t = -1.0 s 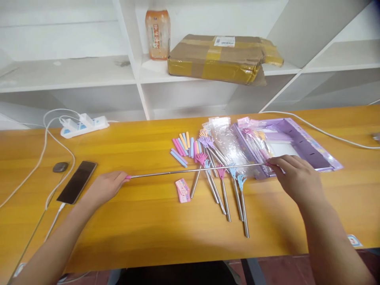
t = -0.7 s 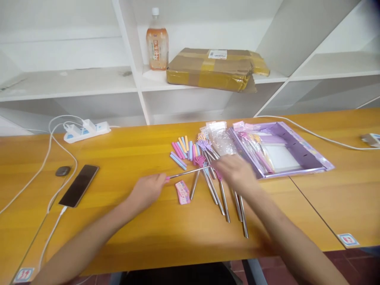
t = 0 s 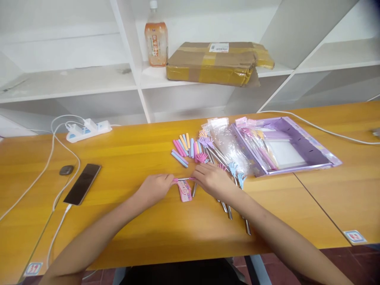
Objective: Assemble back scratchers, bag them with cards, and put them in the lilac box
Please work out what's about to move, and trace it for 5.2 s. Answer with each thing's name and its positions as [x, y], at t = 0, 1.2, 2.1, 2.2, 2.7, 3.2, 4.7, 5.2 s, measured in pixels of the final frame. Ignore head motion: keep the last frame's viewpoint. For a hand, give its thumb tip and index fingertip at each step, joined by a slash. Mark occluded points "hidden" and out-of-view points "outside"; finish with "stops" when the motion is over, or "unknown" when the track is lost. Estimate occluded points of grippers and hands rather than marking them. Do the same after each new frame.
pink telescopic back scratcher: [184, 180] [198, 166] [193, 140] [187, 145] [165, 139] [170, 137] [189, 151] [188, 149]
clear plastic bag: hidden hidden hidden hidden [232, 143] [231, 141] [155, 133] [157, 134]
left hand: [176, 182]/[169, 184] [128, 171]/[124, 175] [159, 154]/[153, 155] [177, 149]/[170, 153] [157, 142]/[155, 145] [163, 145]/[165, 141] [152, 126]/[151, 133] [159, 131]/[156, 132]
right hand: [192, 176]/[196, 179] [269, 164]/[269, 164] [234, 133]/[228, 140] [205, 140]/[202, 149] [226, 144]/[235, 138] [233, 126]/[230, 127] [194, 159]/[197, 158] [193, 156]/[200, 157]

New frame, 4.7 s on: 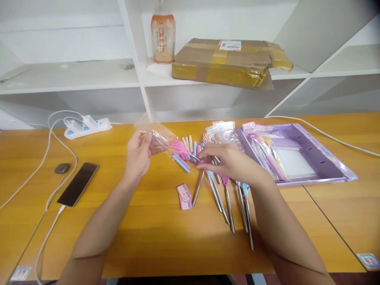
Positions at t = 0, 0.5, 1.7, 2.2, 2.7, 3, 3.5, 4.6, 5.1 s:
pink telescopic back scratcher: [193, 157] [192, 154] [166, 141] [169, 139] [163, 136] [168, 137] [174, 138] [178, 143] [162, 174]
clear plastic bag: [157, 136] [159, 137] [141, 130] [164, 133] [158, 131] [163, 133] [172, 134] [175, 135] [161, 168]
left hand: [155, 129]/[152, 135] [162, 134]/[158, 134] [165, 136]/[164, 138] [192, 161]/[192, 159] [185, 153]/[184, 156] [191, 163]/[187, 161] [191, 165]/[187, 170] [190, 169]/[190, 165] [156, 137]/[155, 137]
right hand: [198, 167]/[202, 165] [197, 163]/[204, 163] [193, 160]/[188, 151] [187, 162]/[188, 152] [191, 163]/[190, 164] [188, 159]/[188, 158] [187, 161]/[189, 151] [185, 166]/[189, 165] [169, 206]/[177, 198]

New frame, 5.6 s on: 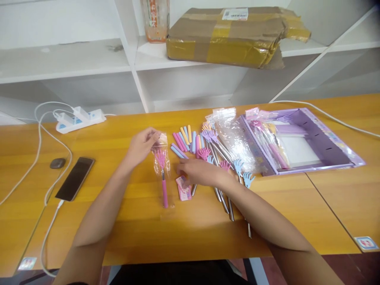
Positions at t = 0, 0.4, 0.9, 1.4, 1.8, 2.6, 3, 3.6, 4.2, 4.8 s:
pink telescopic back scratcher: [163, 177] [162, 182] [172, 189] [172, 190] [172, 191] [178, 185] [178, 184] [177, 183] [175, 184] [174, 173]
clear plastic bag: [163, 176] [162, 180] [170, 188] [170, 190] [170, 190] [175, 186] [175, 187] [175, 185] [173, 186] [172, 174]
pink printed card: [183, 189] [184, 187] [186, 140] [182, 146] [181, 148] [186, 146] [186, 147] [184, 147] [183, 146] [171, 132]
left hand: [163, 131]/[159, 138] [165, 131]/[159, 142] [177, 142]/[181, 147] [185, 154]/[185, 147] [185, 152]/[184, 150] [186, 155]/[178, 138] [187, 158]/[186, 143] [187, 156]/[181, 137] [182, 147]/[179, 146] [175, 144]/[173, 141]
right hand: [187, 184]/[183, 177] [185, 182]/[187, 179] [184, 141]/[184, 141] [181, 146]/[184, 144] [184, 145]/[185, 146] [190, 136]/[192, 137] [190, 135]/[192, 136] [182, 146]/[184, 139] [181, 150]/[190, 154] [172, 166]/[176, 161]

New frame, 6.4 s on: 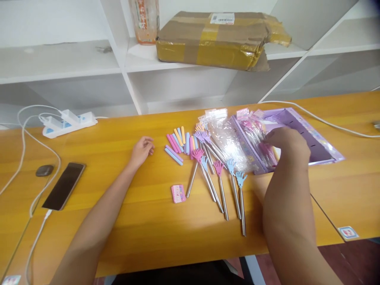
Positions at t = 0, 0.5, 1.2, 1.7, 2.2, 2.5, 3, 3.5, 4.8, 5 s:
purple telescopic back scratcher: [212, 147] [212, 147] [212, 147] [212, 147] [217, 140] [222, 138] [227, 132] [237, 127] [222, 123] [221, 122]
purple handle grip: [175, 154] [175, 154] [175, 154] [176, 156] [174, 160] [164, 150] [166, 147] [169, 143] [172, 144] [169, 141]
left hand: [152, 146]/[151, 141] [160, 150]/[163, 148] [166, 153]/[170, 150] [173, 156]/[178, 154] [178, 163]/[177, 161] [167, 161]/[168, 154] [162, 153]/[163, 151] [168, 148]/[168, 149] [169, 147]/[171, 151] [166, 144]/[169, 146]
right hand: [259, 138]/[267, 140] [261, 126]/[261, 127] [223, 137]/[221, 139] [211, 143]/[215, 146] [215, 136]/[217, 138] [219, 132]/[223, 135] [227, 126]/[233, 129] [237, 108]/[244, 122] [253, 98]/[224, 107] [254, 99]/[220, 105]

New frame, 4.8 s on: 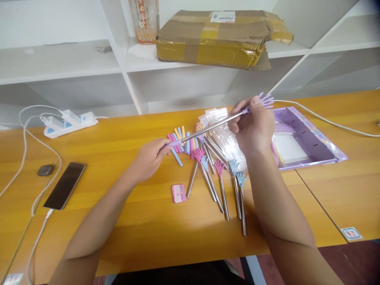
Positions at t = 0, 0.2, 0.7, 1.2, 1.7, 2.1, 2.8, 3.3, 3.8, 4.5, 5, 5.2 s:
purple telescopic back scratcher: [223, 122] [221, 121] [212, 128] [205, 133] [197, 138] [197, 139] [182, 140] [180, 146] [191, 154] [198, 166] [193, 161] [184, 168]
purple handle grip: [172, 144] [169, 141] [172, 144] [174, 146] [174, 147] [174, 149] [159, 146] [158, 153] [111, 162] [120, 171] [144, 167] [168, 169]
left hand: [169, 146]/[171, 150] [166, 144]/[169, 146] [169, 147]/[172, 154] [169, 149]/[171, 157] [169, 150]/[170, 160] [171, 151]/[169, 162] [163, 145]/[162, 151] [164, 156]/[162, 154] [115, 164]/[119, 162] [120, 175]/[124, 171] [146, 171]/[147, 169] [167, 172]/[168, 171]
right hand: [253, 97]/[224, 106] [255, 98]/[220, 104] [240, 106]/[203, 113] [222, 117]/[197, 129] [212, 124]/[194, 141] [210, 128]/[189, 142] [196, 135]/[188, 130] [196, 142]/[188, 143] [266, 149]/[260, 151] [279, 163]/[275, 164] [242, 160]/[235, 159] [202, 168]/[194, 169]

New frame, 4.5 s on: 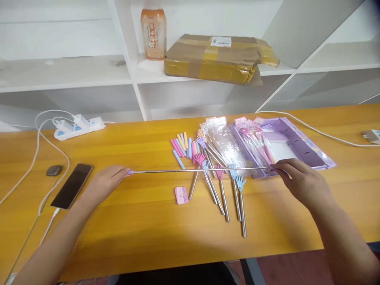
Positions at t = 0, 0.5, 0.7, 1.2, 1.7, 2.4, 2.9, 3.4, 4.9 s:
purple telescopic back scratcher: [201, 169] [196, 164] [188, 170] [178, 171] [182, 167] [192, 173] [197, 170] [186, 174] [193, 175]
purple handle grip: [128, 172] [150, 169] [173, 170] [164, 173] [118, 171] [117, 177] [151, 173] [171, 175] [118, 176]
left hand: [127, 176]/[131, 172] [152, 172]/[153, 171] [172, 173]/[173, 173] [161, 174]/[161, 176] [120, 173]/[116, 176] [115, 177]/[113, 180] [148, 175]/[145, 179] [170, 178]/[166, 179] [117, 176]/[113, 179]
right hand: [275, 168]/[271, 169] [241, 164]/[234, 163] [205, 170]/[197, 171] [187, 171]/[186, 172] [250, 164]/[246, 166] [273, 173]/[267, 167] [248, 170]/[235, 166] [197, 174]/[196, 176] [270, 174]/[267, 171]

